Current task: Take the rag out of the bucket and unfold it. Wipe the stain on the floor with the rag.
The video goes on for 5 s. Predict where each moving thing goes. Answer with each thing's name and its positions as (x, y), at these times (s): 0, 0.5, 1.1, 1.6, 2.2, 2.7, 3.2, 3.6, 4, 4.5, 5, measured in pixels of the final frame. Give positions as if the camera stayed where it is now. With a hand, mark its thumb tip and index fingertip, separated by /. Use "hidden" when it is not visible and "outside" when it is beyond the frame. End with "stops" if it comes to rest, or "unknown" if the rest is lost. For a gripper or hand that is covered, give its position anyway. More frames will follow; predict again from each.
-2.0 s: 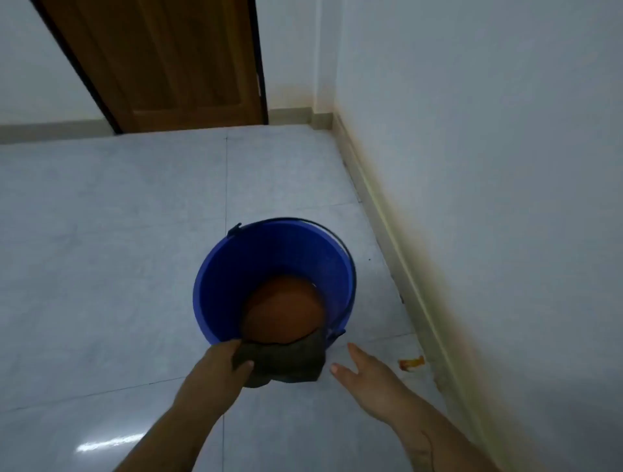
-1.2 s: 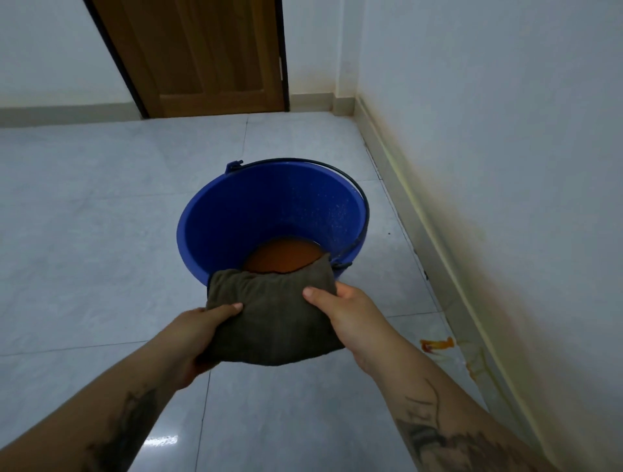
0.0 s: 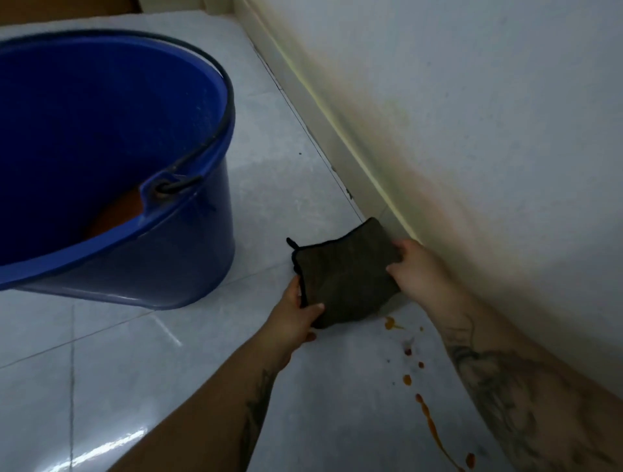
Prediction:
dark olive rag: (348, 273) (353, 290) (360, 280) (357, 281) (367, 286) (385, 350) (435, 402) (393, 447) outside outside outside
left hand: (326, 301)/(308, 272) (325, 371)/(283, 298) (318, 386)/(286, 299) (320, 386)/(287, 299) (322, 386)/(288, 299) (320, 387)/(290, 303) outside/(335, 363) outside/(338, 365) outside/(339, 365) stops
right hand: (391, 267)/(389, 253) (326, 287)/(340, 253) (344, 284)/(344, 263) (344, 284)/(347, 266) (351, 287)/(352, 269) (372, 357)/(371, 326) (412, 403)/(417, 369) (366, 455)/(371, 412) outside outside outside

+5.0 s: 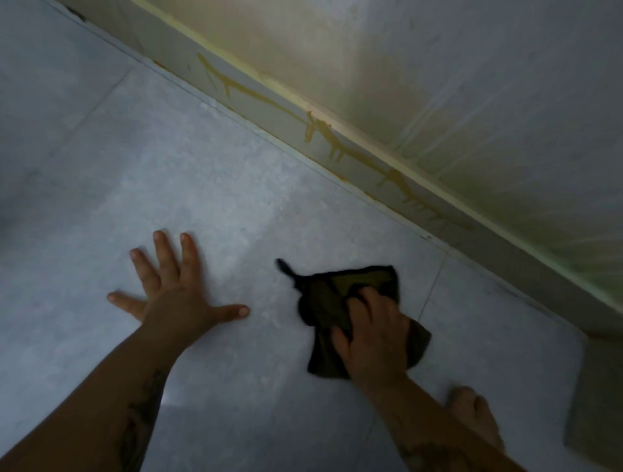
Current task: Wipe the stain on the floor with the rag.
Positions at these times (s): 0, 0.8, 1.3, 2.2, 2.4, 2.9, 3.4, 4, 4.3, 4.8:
dark olive rag: (356, 319) (359, 243) (315, 236) (257, 282) (183, 201) (130, 192) (113, 192) (151, 81) (130, 169) (149, 197)
left hand: (256, 312)/(185, 231) (254, 311)/(187, 231) (249, 309)/(185, 232) (89, 243)/(46, 220) (51, 241)/(8, 223) (41, 229)/(6, 214) (39, 228)/(8, 213) (45, 226)/(7, 207) stops
right hand: (334, 322)/(350, 299) (340, 246)/(354, 219) (303, 247)/(308, 216) (240, 311)/(245, 273) (178, 222)/(173, 190) (118, 213)/(103, 179) (93, 222)/(66, 186) (145, 83)/(125, 51) (118, 210)/(109, 191) (149, 234)/(119, 227)

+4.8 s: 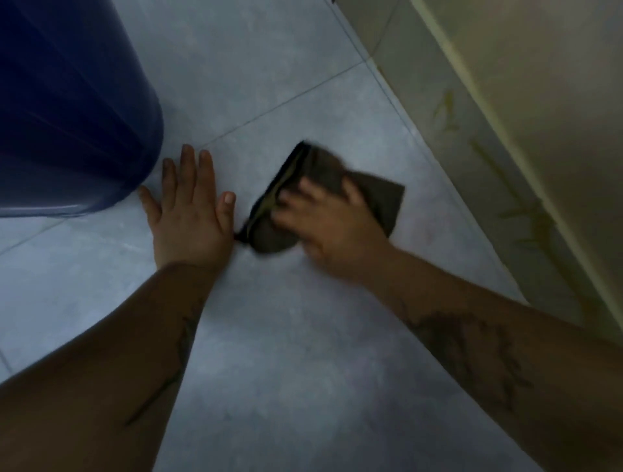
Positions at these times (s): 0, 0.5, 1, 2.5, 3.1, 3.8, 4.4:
dark olive rag: (319, 200) (405, 212) (493, 307) (407, 440) outside (424, 430) outside
left hand: (225, 191)/(200, 155) (225, 192)/(201, 154) (340, 366)/(323, 313) (341, 370)/(322, 315) (338, 366)/(321, 313) (339, 367)/(321, 313) (273, 292)/(249, 248)
right hand: (304, 236)/(277, 214) (366, 225)/(360, 197) (462, 300)/(462, 279) (376, 470)/(375, 433) outside/(518, 439) (413, 456)/(432, 417) outside

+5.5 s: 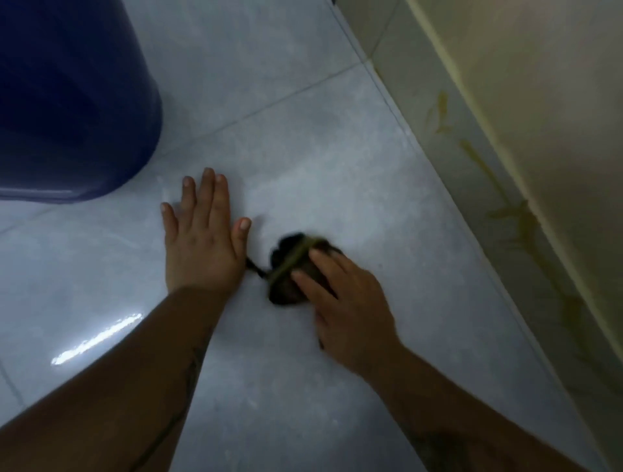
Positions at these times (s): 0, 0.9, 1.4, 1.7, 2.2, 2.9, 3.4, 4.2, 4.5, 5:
dark olive rag: (306, 274) (323, 81) (385, 286) (424, 47) (503, 220) (581, 350) (583, 361) outside (497, 213) (560, 330)
left hand: (241, 216)/(215, 178) (242, 218)/(210, 176) (245, 218)/(210, 176) (357, 262)/(324, 222) (357, 260)/(323, 220) (362, 265)/(333, 219) (434, 346)/(422, 298) (442, 382)/(443, 330) (442, 370)/(440, 321) (359, 264)/(343, 221)
right hand: (323, 292)/(302, 266) (325, 106)/(324, 69) (409, 287)/(376, 268) (413, 66)/(411, 69) (473, 228)/(474, 233) (561, 366)/(537, 347) (563, 387)/(542, 367) outside/(614, 459) (473, 230)/(473, 220) (540, 340)/(527, 329)

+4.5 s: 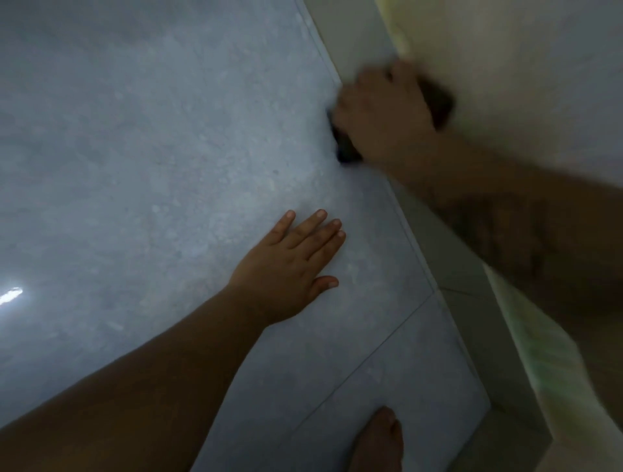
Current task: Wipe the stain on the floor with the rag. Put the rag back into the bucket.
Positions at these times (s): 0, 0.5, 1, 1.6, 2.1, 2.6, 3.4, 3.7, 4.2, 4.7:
dark olive rag: (389, 115) (436, 233) (342, 35) outside (347, 173) hidden hidden hidden hidden hidden
left hand: (333, 274)/(335, 230) (244, 158)/(228, 111) (222, 137)/(197, 89) (224, 136)/(198, 85) (216, 113)/(197, 76) unknown
right hand: (368, 136)/(368, 124) (420, 245)/(411, 235) (317, 58)/(313, 43) outside (372, 148)/(349, 131) unknown

